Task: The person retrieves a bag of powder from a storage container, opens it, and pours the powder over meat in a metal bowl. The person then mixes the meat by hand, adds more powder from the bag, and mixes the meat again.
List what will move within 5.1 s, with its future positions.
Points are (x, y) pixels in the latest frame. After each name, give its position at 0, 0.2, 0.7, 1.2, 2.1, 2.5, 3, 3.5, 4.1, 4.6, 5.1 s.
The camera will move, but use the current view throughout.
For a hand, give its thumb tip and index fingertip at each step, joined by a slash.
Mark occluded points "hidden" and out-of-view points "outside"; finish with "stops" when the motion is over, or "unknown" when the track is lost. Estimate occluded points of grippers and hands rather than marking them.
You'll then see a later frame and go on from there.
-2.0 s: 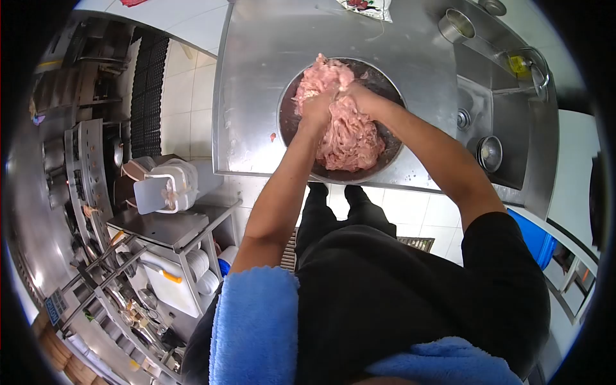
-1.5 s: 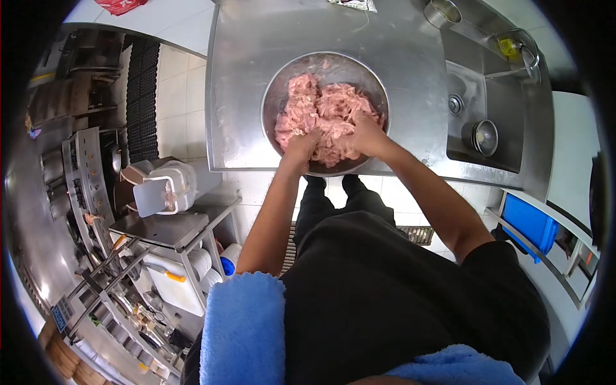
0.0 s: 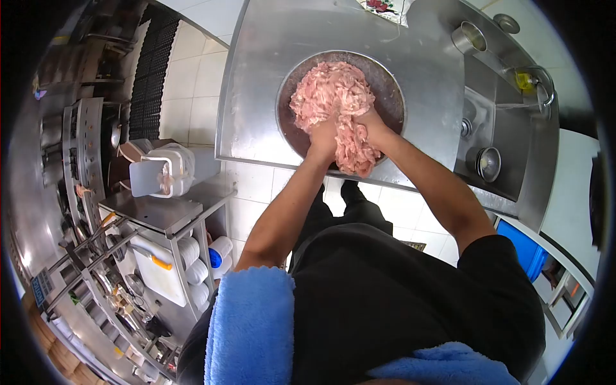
pile of raw pink meat slices: (335, 106) (333, 102) (328, 107) (343, 109) (351, 114) (342, 110) (344, 110) (350, 106) (354, 122) stops
left hand: (337, 112)/(340, 113) (326, 106)/(324, 105) (332, 112)/(338, 130) (340, 124)/(336, 127) (347, 75)/(337, 89) (335, 96)/(327, 97) (342, 102)/(353, 113) (358, 112)/(353, 120) (349, 131)/(349, 95) (330, 125)/(333, 111) (310, 87)/(316, 83)
right hand: (343, 112)/(338, 103) (332, 103)/(329, 89) (340, 104)/(333, 92) (332, 94)/(328, 98) (338, 84)/(335, 85) (344, 111)/(348, 104) (343, 113)/(346, 112) (358, 107)/(357, 89) (369, 87)/(367, 61) (380, 111)/(375, 77) (352, 113)/(350, 91)

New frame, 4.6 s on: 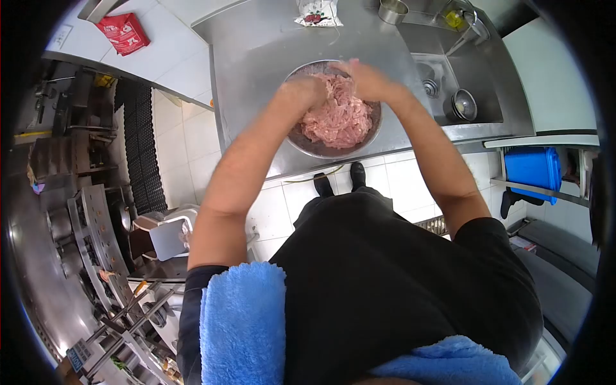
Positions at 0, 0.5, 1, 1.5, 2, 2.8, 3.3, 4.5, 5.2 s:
printed plastic bag of white powder: (318, 12) (318, 12) (318, 12) (318, 12) (318, 12) (311, 3) outside (266, 71) (269, 78)
left hand: (315, 108)/(314, 100) (289, 93)/(292, 90) (326, 90)/(320, 80) (346, 100)/(317, 88) (337, 90)/(313, 87) (343, 81)/(331, 82) (302, 51)/(295, 49) (242, 117)/(236, 110) (246, 113)/(242, 111)
right hand: (347, 84)/(332, 63) (329, 100)/(320, 84) (309, 75)/(308, 69) (343, 84)/(335, 82) outside outside outside (314, 25)/(305, 26) (315, 38)/(308, 38)

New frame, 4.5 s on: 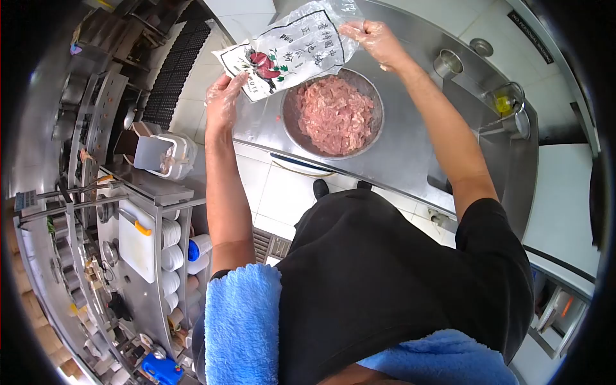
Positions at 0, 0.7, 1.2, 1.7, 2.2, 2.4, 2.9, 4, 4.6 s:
printed plastic bag of white powder: (289, 51) (291, 59) (277, 71) (276, 86) (299, 89) (308, 84) (310, 53) (286, 68) (291, 68)
left hand: (245, 76)/(246, 69) (251, 75)/(250, 73) (236, 88)/(235, 87) (236, 101)/(234, 97) (253, 99)/(250, 94) (262, 91)/(259, 86) (271, 59)/(266, 58) (245, 90)/(240, 85) (259, 110)/(260, 108)
right hand: (341, 30)/(338, 29) (343, 44)/(339, 42) (326, 59)/(324, 55) (330, 79)/(328, 76) (354, 90)/(351, 86) (365, 88)/(362, 84) (364, 50)/(361, 46) (342, 56)/(338, 53) (337, 34)/(335, 32)

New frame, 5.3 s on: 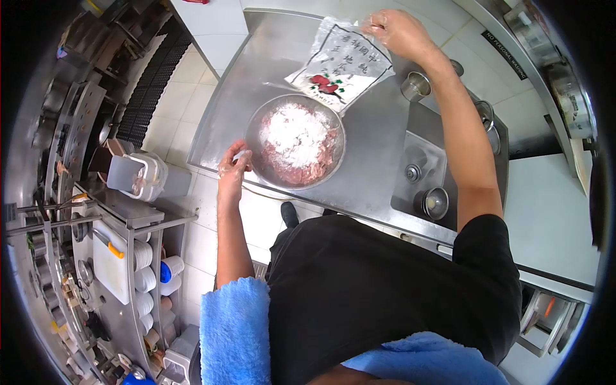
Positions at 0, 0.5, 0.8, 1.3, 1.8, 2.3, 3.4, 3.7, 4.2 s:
printed plastic bag of white powder: (342, 65) (381, 48) (372, 54) stops
left hand: (250, 152)/(245, 142) (281, 156)/(275, 150) (282, 158)/(261, 152) (266, 126)/(272, 129) (293, 147)/(283, 140) (284, 146)/(276, 134) (308, 162)/(293, 149) (298, 139)/(300, 131) (303, 181)/(284, 140)
right hand: (370, 28)/(371, 27) (386, 29)/(388, 26) (370, 41)/(373, 33) (291, 114)/(296, 112) (290, 170)/(288, 142) (296, 152)/(298, 141) (307, 180)/(302, 152) (297, 158)/(300, 148) (307, 157)/(322, 137)

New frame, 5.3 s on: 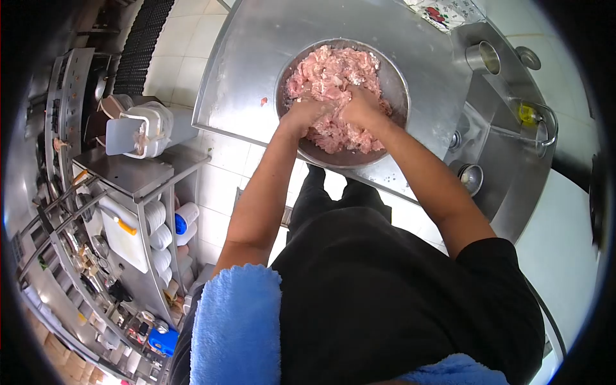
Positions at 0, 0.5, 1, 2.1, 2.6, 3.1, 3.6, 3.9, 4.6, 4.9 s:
pile of raw pink meat slices: (337, 96) (345, 106) (350, 106) (348, 113) (353, 109) (349, 107) (357, 110) (353, 114) (355, 101) (354, 110)
large round metal bowl: (342, 104) (342, 104) (349, 105) (356, 111) stops
left hand: (336, 108)/(330, 102) (330, 92)/(324, 101) (336, 77)/(343, 81) (341, 100)/(350, 103) (336, 106)/(333, 97) (336, 81)/(336, 88) (350, 113)/(352, 112) (345, 121)/(351, 123) (338, 98)/(344, 94) (360, 126)/(362, 137)
right hand: (340, 103)/(346, 94) (358, 122)/(362, 109) (345, 96)/(339, 73) (351, 105)/(345, 103) (374, 102)/(375, 91) (339, 73)/(330, 70) (366, 122)/(367, 107) (363, 123)/(357, 116) (369, 97)/(364, 85) (361, 135)/(362, 132)

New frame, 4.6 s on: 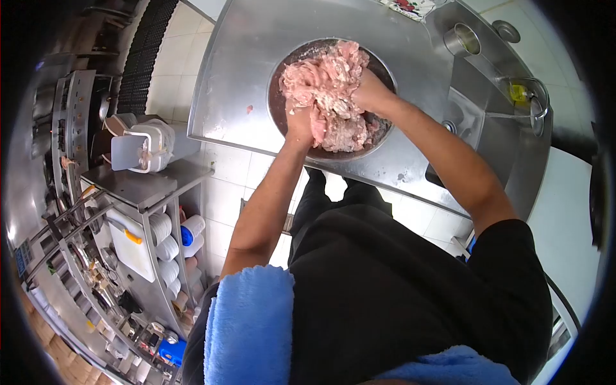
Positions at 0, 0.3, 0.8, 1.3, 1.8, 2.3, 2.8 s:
left hand: (312, 96)/(318, 92) (336, 119)/(342, 131) (341, 111)/(326, 109) (316, 123)/(316, 117) (321, 93)/(334, 98) (323, 115)/(319, 105) (324, 103)/(337, 107)
right hand: (342, 90)/(336, 80) (339, 128)/(343, 127) (338, 106)/(337, 97) (346, 105)/(344, 99) (331, 96)/(325, 97) (346, 109)/(340, 91) (333, 107)/(324, 106)

